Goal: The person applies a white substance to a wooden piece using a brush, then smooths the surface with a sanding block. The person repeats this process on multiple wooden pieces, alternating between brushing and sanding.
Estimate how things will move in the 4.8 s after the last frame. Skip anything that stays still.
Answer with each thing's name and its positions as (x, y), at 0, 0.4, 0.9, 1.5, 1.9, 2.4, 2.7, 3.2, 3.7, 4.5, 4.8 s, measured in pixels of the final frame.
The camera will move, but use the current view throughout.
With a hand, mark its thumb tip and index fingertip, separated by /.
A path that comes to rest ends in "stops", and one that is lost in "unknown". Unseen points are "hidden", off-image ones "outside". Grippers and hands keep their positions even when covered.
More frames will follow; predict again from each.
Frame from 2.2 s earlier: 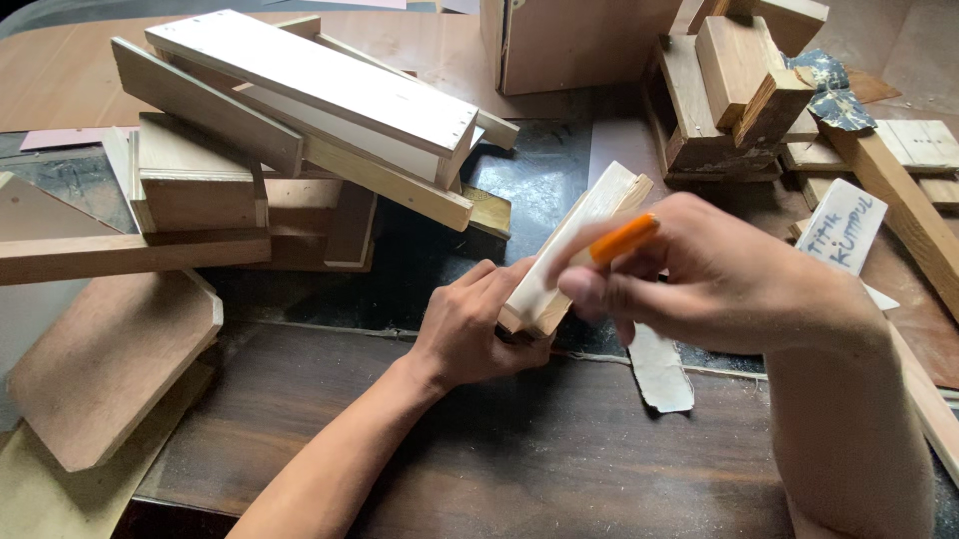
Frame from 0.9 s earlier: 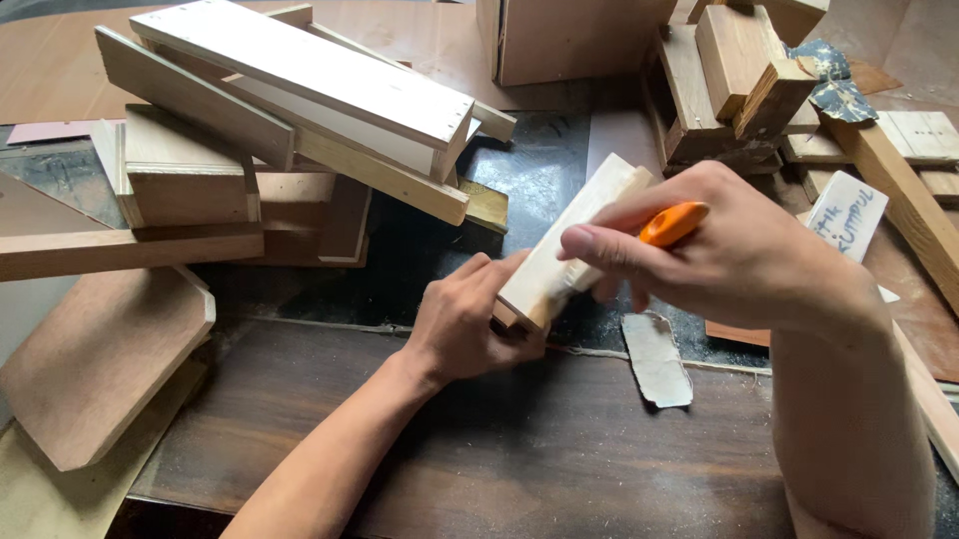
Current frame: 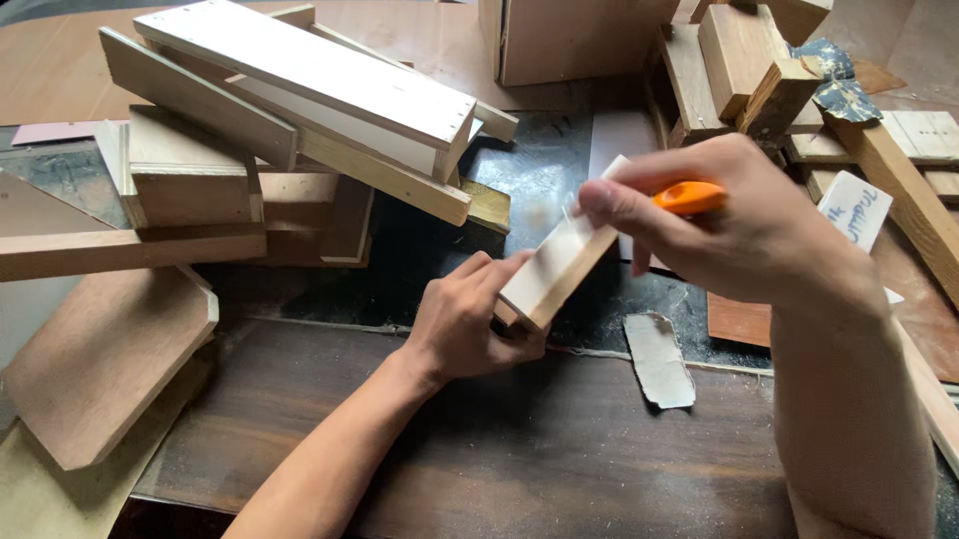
orange-handled paintbrush: (647, 204) (641, 205) (652, 199) (681, 174) (691, 171) (696, 161) (693, 154) (676, 172) (663, 182) (624, 259) (619, 275)
narrow wooden channel piece: (569, 252) (569, 247) (575, 263) (589, 261) (585, 259) (585, 255) (573, 247) stops
right hand: (591, 199)/(576, 215) (599, 190)/(598, 229) (610, 175)/(643, 230) (647, 139)/(662, 190) (664, 144)/(677, 198) (679, 136)/(705, 188) (677, 123)/(684, 179) (630, 148)/(638, 194) (606, 165)/(604, 192) (568, 243)/(591, 271) (573, 277)/(603, 303)

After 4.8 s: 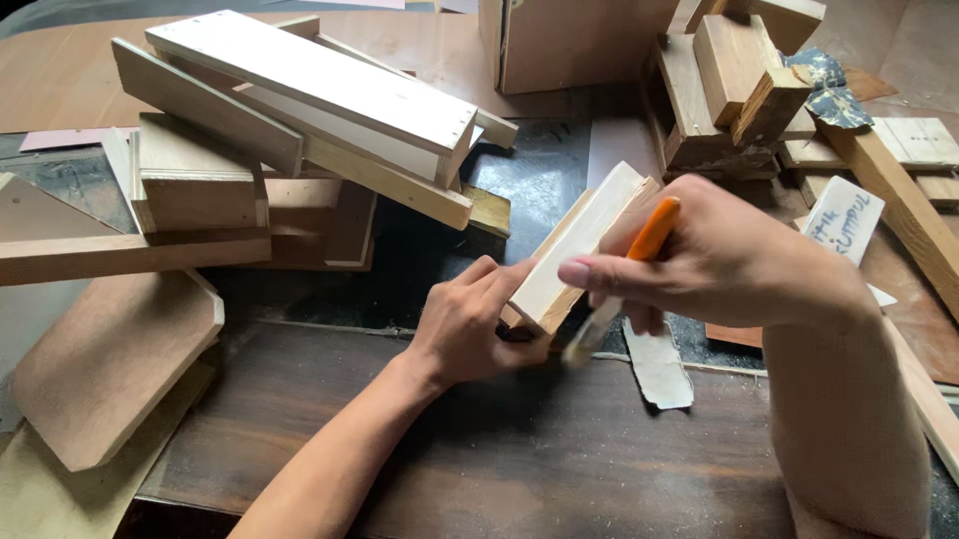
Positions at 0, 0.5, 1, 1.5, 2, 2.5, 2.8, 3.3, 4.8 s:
orange-handled paintbrush: (623, 277) (607, 258) (652, 216) (687, 139) (646, 197) (671, 146) (640, 188) (680, 126) (731, 228)
left hand: (546, 342)/(534, 260) (545, 336)/(533, 261) (544, 340)/(535, 261) (547, 332)/(533, 259) (545, 333)/(534, 260) (548, 331)/(534, 259) (547, 335)/(537, 259) (549, 330)/(535, 259) (521, 330)/(513, 254)
right hand: (579, 279)/(607, 304) (588, 280)/(564, 274) (631, 251)/(622, 244) (675, 137)/(680, 144) (632, 214)/(631, 222) (657, 153)/(667, 167) (628, 202)/(633, 215) (672, 126)/(688, 151) (624, 385)/(631, 344)

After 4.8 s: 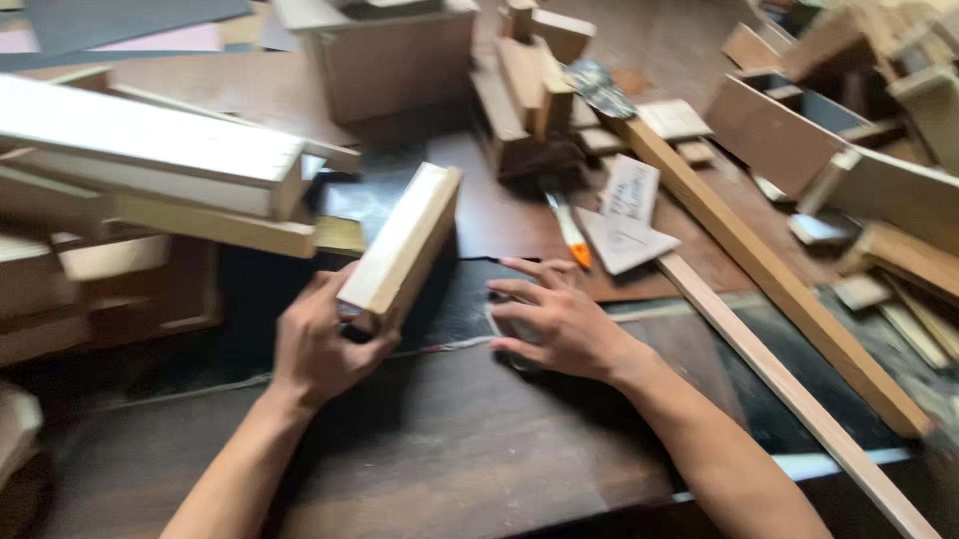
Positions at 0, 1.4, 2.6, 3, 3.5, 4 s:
narrow wooden channel piece: (402, 247) (447, 271) (75, 427) (111, 361) stops
left hand: (393, 329)/(368, 261) (420, 353)/(432, 311) (137, 505)/(17, 444) (339, 360)/(256, 279) (607, 260)/(599, 166) (773, 236)/(742, 156)
right hand: (495, 353)/(494, 316) (511, 289)/(488, 259) (196, 404)/(117, 383) (342, 369)/(300, 313) (619, 257)/(624, 209) (808, 229)/(902, 195)

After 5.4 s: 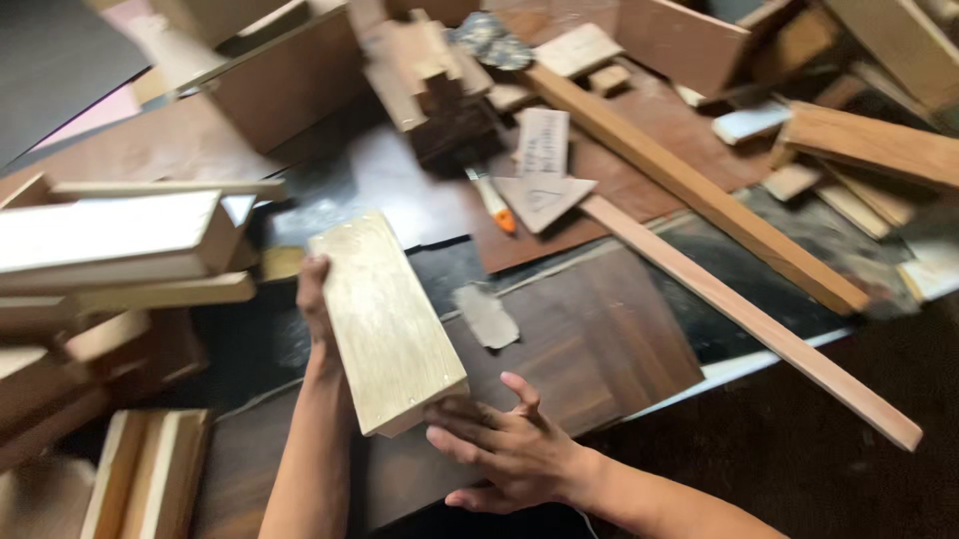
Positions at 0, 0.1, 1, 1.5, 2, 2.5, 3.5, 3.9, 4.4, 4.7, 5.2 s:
wide pale plywood box piece: (388, 322) (340, 335) (258, 303) (223, 310) (263, 302) (245, 236) (313, 267) (306, 280) (325, 292) (329, 292) (342, 290)
gray sandpaper scrap: (485, 316) (485, 316) (422, 282) (353, 304) hidden hidden hidden hidden hidden (420, 302) (417, 288)
left hand: (321, 259)/(367, 239) (316, 266)/(349, 246) (322, 276)/(314, 242) (313, 283)/(311, 242) (314, 282)/(323, 247) (287, 288)/(310, 250) (324, 302)/(371, 278) (307, 296)/(374, 280) (362, 316)/(380, 282) (366, 314)/(380, 284) (370, 311)/(386, 284)
right hand: (449, 499)/(434, 431) (437, 497)/(416, 437) (446, 308)/(452, 300) (377, 392)/(339, 329) (381, 459)/(321, 363) (346, 328)/(346, 255) (376, 436)/(352, 348) (394, 428)/(361, 329) (388, 394)/(365, 295) (398, 341)/(401, 261) (403, 334)/(407, 258)

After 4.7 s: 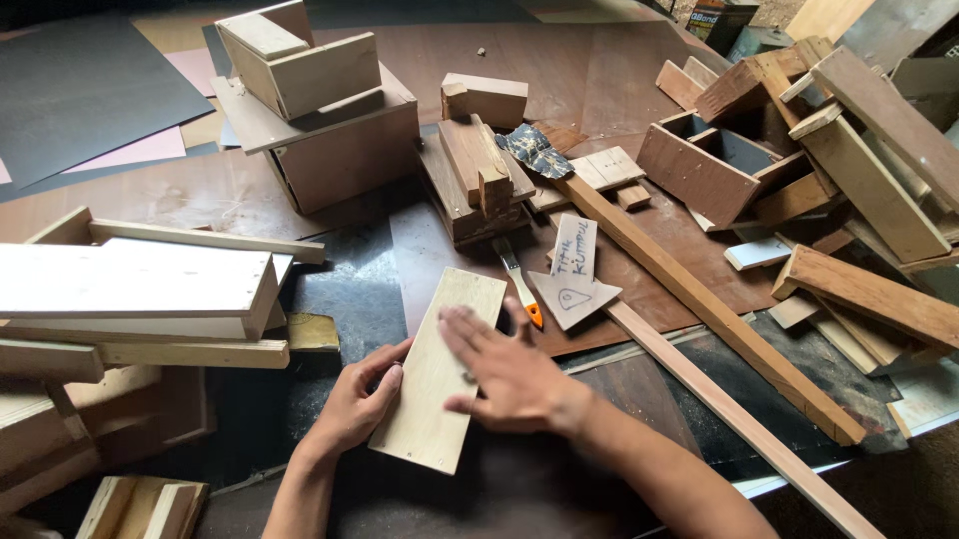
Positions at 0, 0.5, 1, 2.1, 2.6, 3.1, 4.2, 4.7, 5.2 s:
gray sandpaper scrap: (468, 368) (466, 353) (466, 372) hidden hidden hidden hidden hidden (441, 445)
left hand: (402, 372)/(416, 341) (403, 368)/(420, 340) (389, 386)/(420, 336) (362, 351)/(415, 334) stops
right hand: (444, 407)/(445, 321) (450, 401)/(452, 320) (446, 409)/(448, 327) (436, 496)/(420, 384) (422, 476)/(435, 362) (429, 503)/(416, 392) (433, 425)/(435, 341) (433, 425)/(434, 338) (430, 484)/(420, 382)

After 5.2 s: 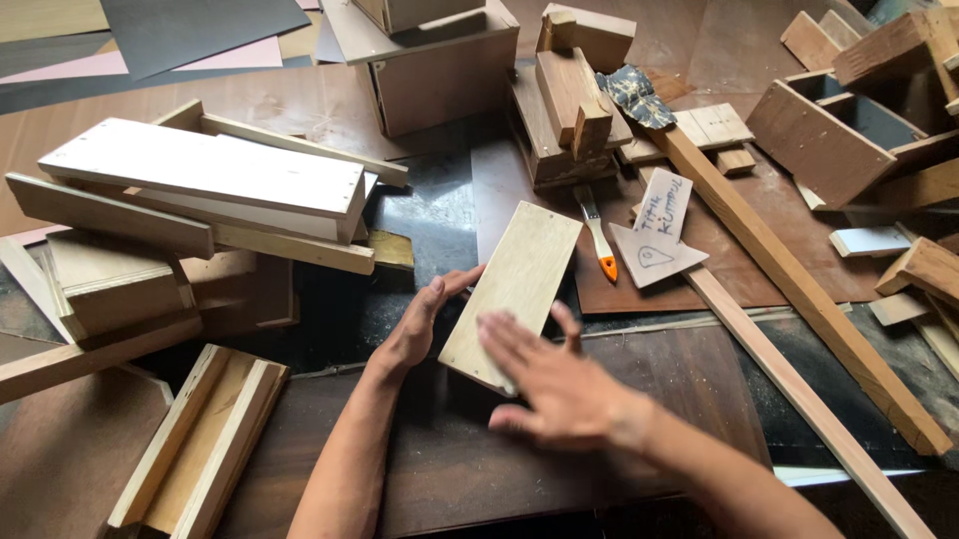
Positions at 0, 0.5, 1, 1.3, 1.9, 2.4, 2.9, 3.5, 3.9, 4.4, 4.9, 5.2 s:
gray sandpaper scrap: (506, 383) (481, 379) (470, 394) (534, 268) (525, 283) (517, 295) (536, 267) (505, 320) (529, 272) (530, 281) (520, 295) (476, 383)
left hand: (438, 282)/(486, 266) (432, 271)/(484, 261) (423, 273)/(488, 265) (421, 271)/(485, 267) (418, 268)/(470, 246) (421, 272)/(469, 248) stops
right hand: (493, 415)/(491, 321) (468, 436)/(467, 328) (463, 452)/(459, 339) (500, 301)/(524, 236) (490, 326)/(511, 249) (489, 322)/(507, 248) (520, 293)/(536, 234) (480, 362)/(486, 273) (507, 308)/(523, 242) (512, 310)/(524, 247) (503, 317)/(512, 255) (471, 448)/(473, 343)

